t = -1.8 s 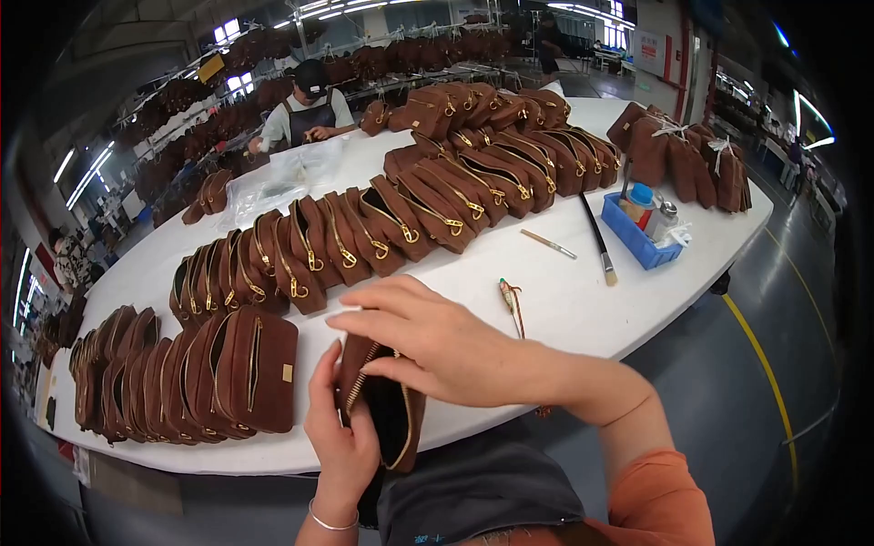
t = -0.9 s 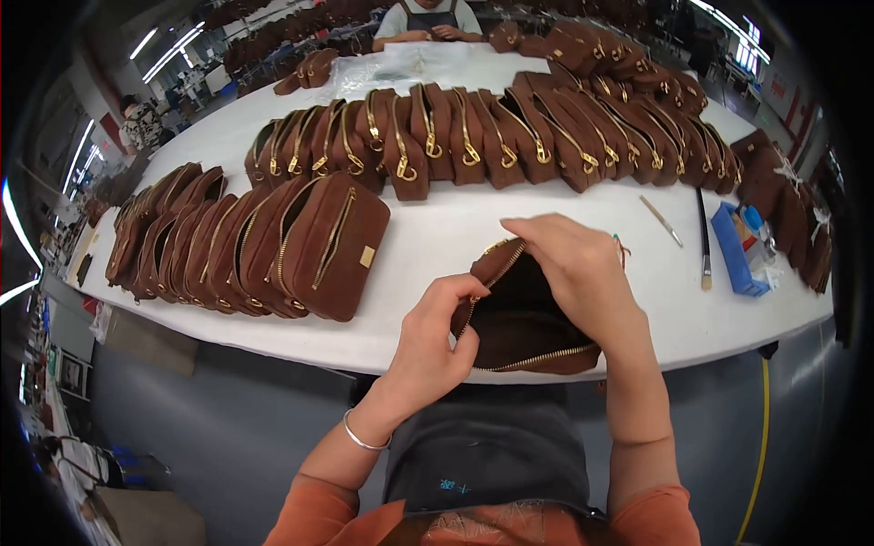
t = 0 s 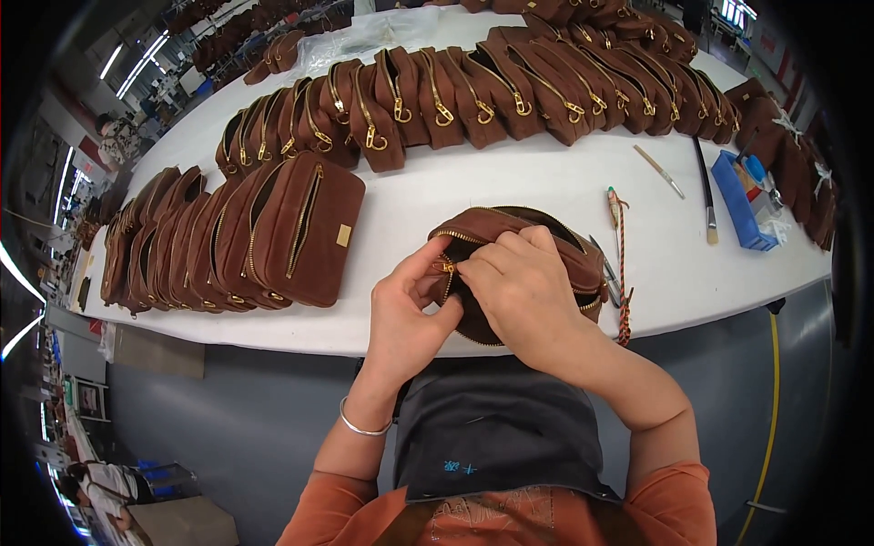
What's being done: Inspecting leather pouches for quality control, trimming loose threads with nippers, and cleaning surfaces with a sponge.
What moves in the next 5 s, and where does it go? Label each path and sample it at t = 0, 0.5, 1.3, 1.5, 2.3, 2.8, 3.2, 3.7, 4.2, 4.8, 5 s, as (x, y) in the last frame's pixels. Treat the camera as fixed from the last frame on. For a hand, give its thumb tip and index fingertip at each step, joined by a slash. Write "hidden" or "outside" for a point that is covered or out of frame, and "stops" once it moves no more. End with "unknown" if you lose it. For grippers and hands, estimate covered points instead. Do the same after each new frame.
brown leather zip pouch: (516, 273) (521, 265) (507, 245) (513, 252) (521, 259) (515, 259) (515, 259) (515, 259) (504, 258) (462, 276) (465, 278)
left hand: (457, 296)/(444, 235) (465, 296)/(453, 239) (456, 283)/(437, 245) (453, 300)/(451, 275) (456, 321)/(449, 316) (480, 308)/(472, 280) (487, 290)/(486, 285) (380, 300)/(398, 315) (471, 269)/(434, 241) (426, 261)/(396, 235) (421, 260)/(400, 240)
right hand: (478, 284)/(469, 268) (488, 269)/(491, 261) (673, 287)/(673, 283) (680, 285)/(680, 281) (712, 285)/(713, 288) (715, 293)/(713, 294) (714, 292)/(716, 285) (661, 255)/(667, 233) (528, 237)/(511, 214) (481, 278)/(464, 251) (475, 288)/(459, 260)

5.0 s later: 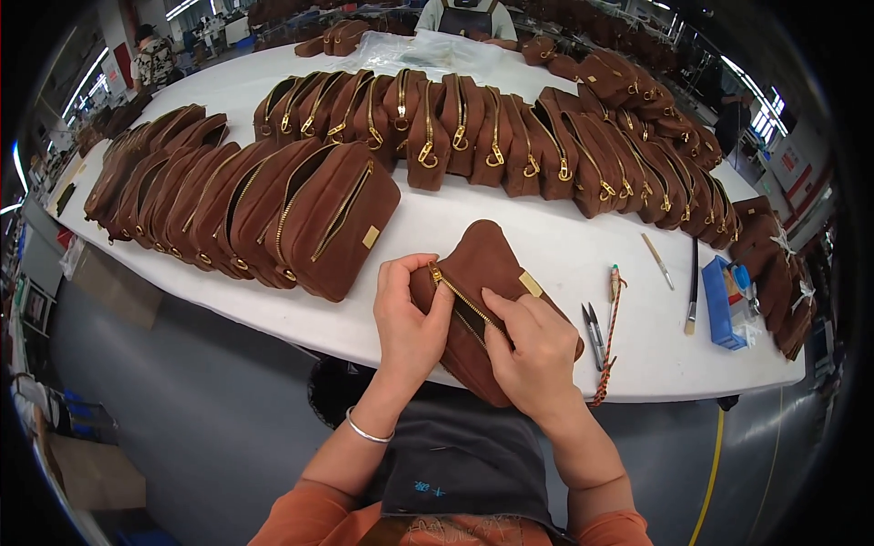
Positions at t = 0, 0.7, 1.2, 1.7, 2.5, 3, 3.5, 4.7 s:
brown leather zip pouch: (488, 311) (508, 314) (517, 315) (524, 315) (525, 314) (519, 322) (509, 322) (523, 303)
left hand: (442, 283)/(428, 259) (484, 304)/(477, 297) (490, 307)/(500, 281) (481, 307)/(507, 282) (479, 307)/(497, 284) (473, 304)/(473, 277) (456, 306)/(454, 283) (455, 324)/(472, 284)
right hand: (492, 323)/(488, 294) (515, 253)/(527, 249) (524, 272)/(535, 270) (511, 317)/(512, 305) (498, 315)/(502, 312) (652, 339)/(654, 332) (679, 370)/(680, 371) (547, 330)/(560, 298)

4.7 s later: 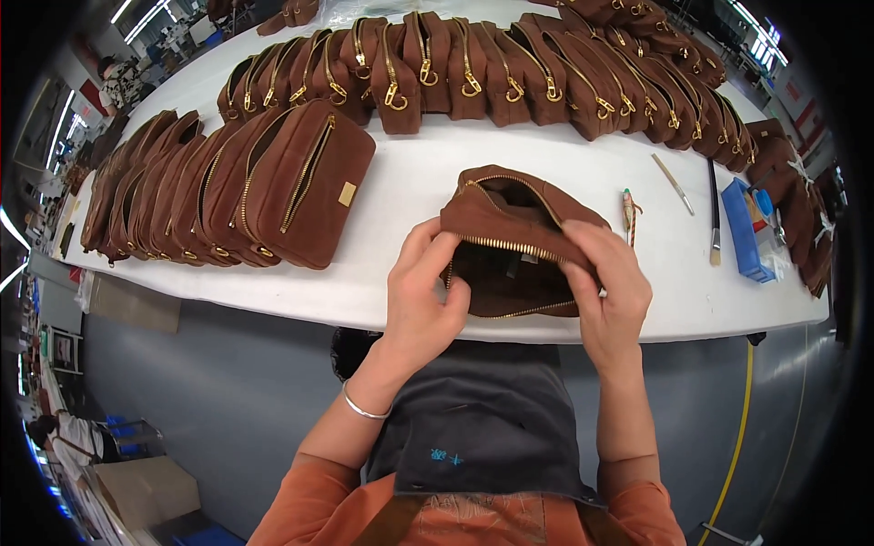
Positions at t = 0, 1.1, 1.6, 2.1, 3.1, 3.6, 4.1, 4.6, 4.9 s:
brown leather zip pouch: (523, 242) (525, 252) (524, 261) (527, 264) (508, 224) stops
black metal thread nippers: (617, 273) (617, 273) (617, 273) (617, 273) (614, 262) (613, 258) (599, 267) (546, 286) (533, 281)
left hand: (452, 274)/(464, 227) (471, 281)/(469, 235) (438, 281)/(434, 282) (458, 295)/(465, 263) (468, 255)/(466, 257) (478, 274)/(481, 257) (484, 263)/(484, 261) (484, 265)/(489, 263) unknown
right hand: (556, 270)/(566, 231) (556, 262)/(576, 223) (553, 295)/(561, 258) (564, 312)/(556, 278) (570, 250)/(587, 193) (611, 269)/(615, 246) (609, 278)/(601, 240) (535, 305)/(542, 277) (531, 302)/(540, 291)

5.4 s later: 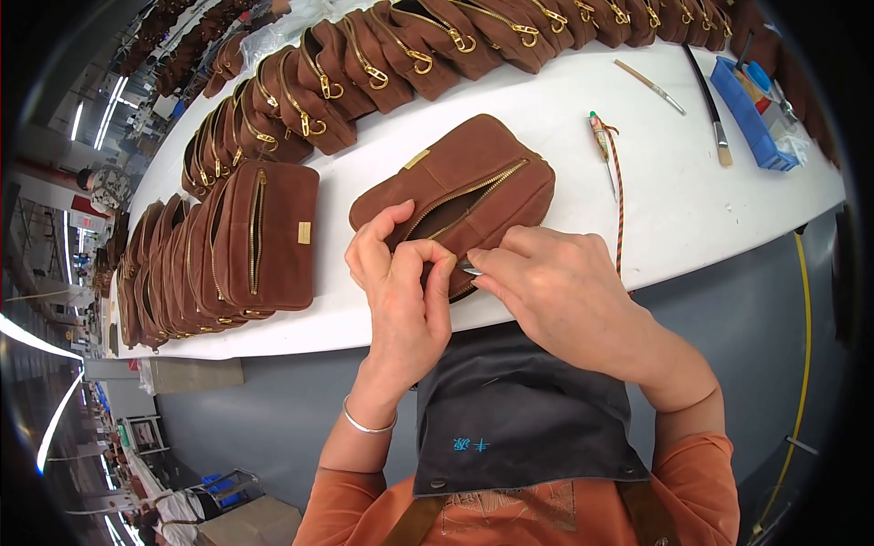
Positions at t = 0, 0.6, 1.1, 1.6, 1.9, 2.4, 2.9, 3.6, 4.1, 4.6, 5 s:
brown leather zip pouch: (453, 205) (450, 209) (453, 210) (444, 220) (446, 223) stops
black metal thread nippers: (475, 270) (475, 273) (561, 151) (543, 191) (531, 217) (507, 265) (508, 274) (485, 263) (484, 265) (485, 261) (528, 254)
left hand: (441, 263)/(442, 259) (420, 273)/(419, 271) (369, 354)/(358, 326) (416, 255)/(415, 222) (445, 257)/(432, 223) (459, 266)/(439, 227) (463, 270)/(445, 229) (453, 341)/(451, 324) (454, 266)/(447, 246) (460, 264)/(452, 254) (446, 255)/(445, 251)
right hand: (506, 282)/(506, 276) (496, 282)/(491, 269) (529, 163)/(543, 134) (537, 220)/(537, 196) (493, 263)/(489, 221) (496, 272)/(478, 232) (493, 275)/(469, 246) (491, 269)/(466, 240) (493, 273)/(469, 245) (492, 270)/(468, 241) (510, 265)/(507, 229)

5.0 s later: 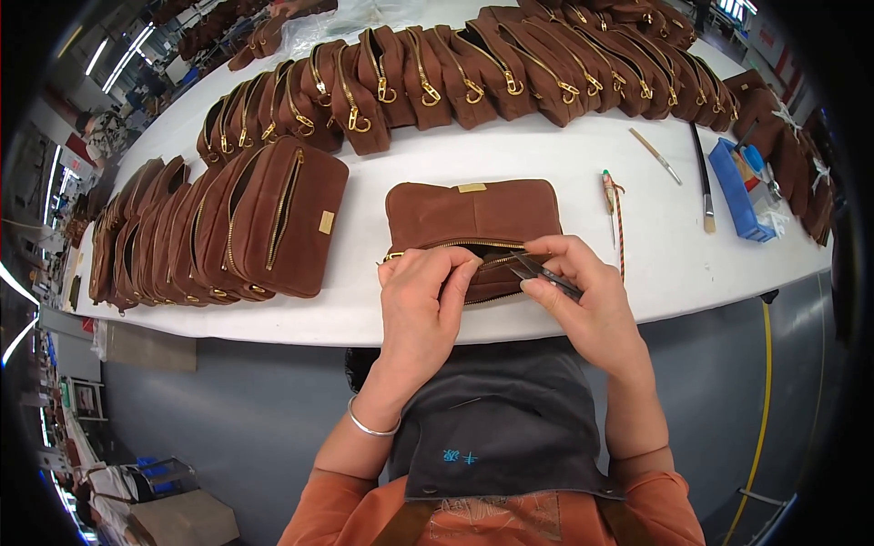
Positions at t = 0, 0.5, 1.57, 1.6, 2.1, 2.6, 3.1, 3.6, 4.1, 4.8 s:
brown leather zip pouch: (474, 243) (472, 243) (473, 243) (473, 243) (474, 241) (474, 241) (472, 240) (463, 234) (464, 263) (463, 264)
black metal thread nippers: (548, 277) (515, 269) (509, 268) (509, 268) (589, 213) (596, 214) (575, 226) (517, 278) (482, 285) (453, 297)
left hand: (472, 267)/(471, 264) (471, 268)/(468, 267) (473, 276)/(471, 277) (473, 276)/(472, 276) (385, 324)/(386, 327) (412, 364)/(418, 338) (470, 325)/(482, 317) (452, 277)/(471, 259) (432, 252)/(460, 239) (452, 271)/(476, 257)
right hand: (528, 285)/(528, 254) (515, 284)/(515, 270) (514, 284)/(510, 256) (514, 283)/(510, 256) (581, 226)/(579, 209) (589, 220)/(595, 202) (574, 237)/(573, 215) (514, 286)/(514, 256) (523, 284)/(510, 255) (512, 286)/(505, 260)

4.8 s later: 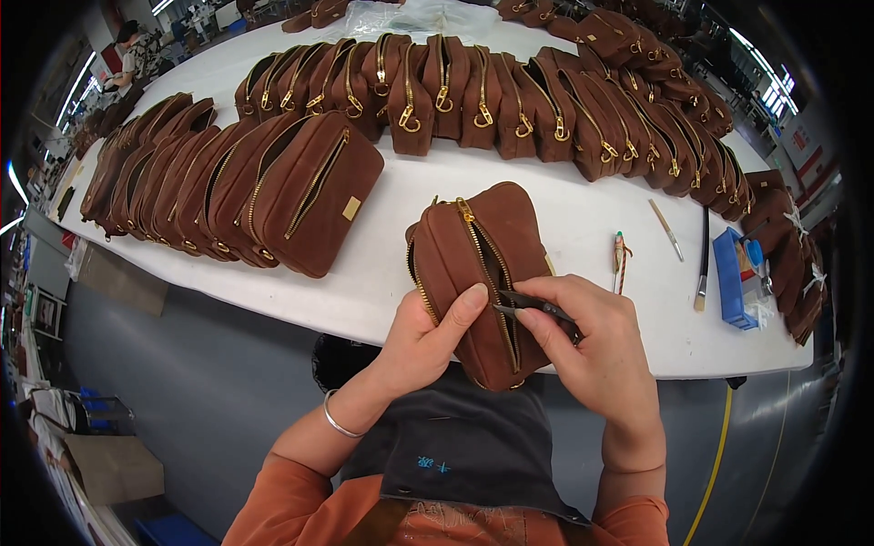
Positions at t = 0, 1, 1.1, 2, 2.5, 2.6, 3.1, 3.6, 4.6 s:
brown leather zip pouch: (483, 284) (479, 288) (478, 287) (481, 285) (486, 286) (487, 284) (494, 268) (495, 272) (489, 276)
black metal thread nippers: (538, 308) (530, 316) (528, 315) (605, 281) (611, 289) stops
left hand: (476, 288)/(497, 280) (480, 294)/(496, 289) (478, 296)/(495, 291) (455, 284)/(466, 271) (475, 383)/(482, 335) (477, 378)/(486, 343) (476, 305)/(497, 314) (478, 305)/(499, 316) (481, 312)/(494, 320)
right hand: (528, 315)/(528, 290) (529, 323)/(528, 301) (524, 325)/(526, 302) (590, 282)/(593, 271) (576, 298)/(588, 271) (566, 308)/(570, 283) (544, 335)/(561, 319) (525, 337)/(541, 330) (522, 372)/(517, 371)

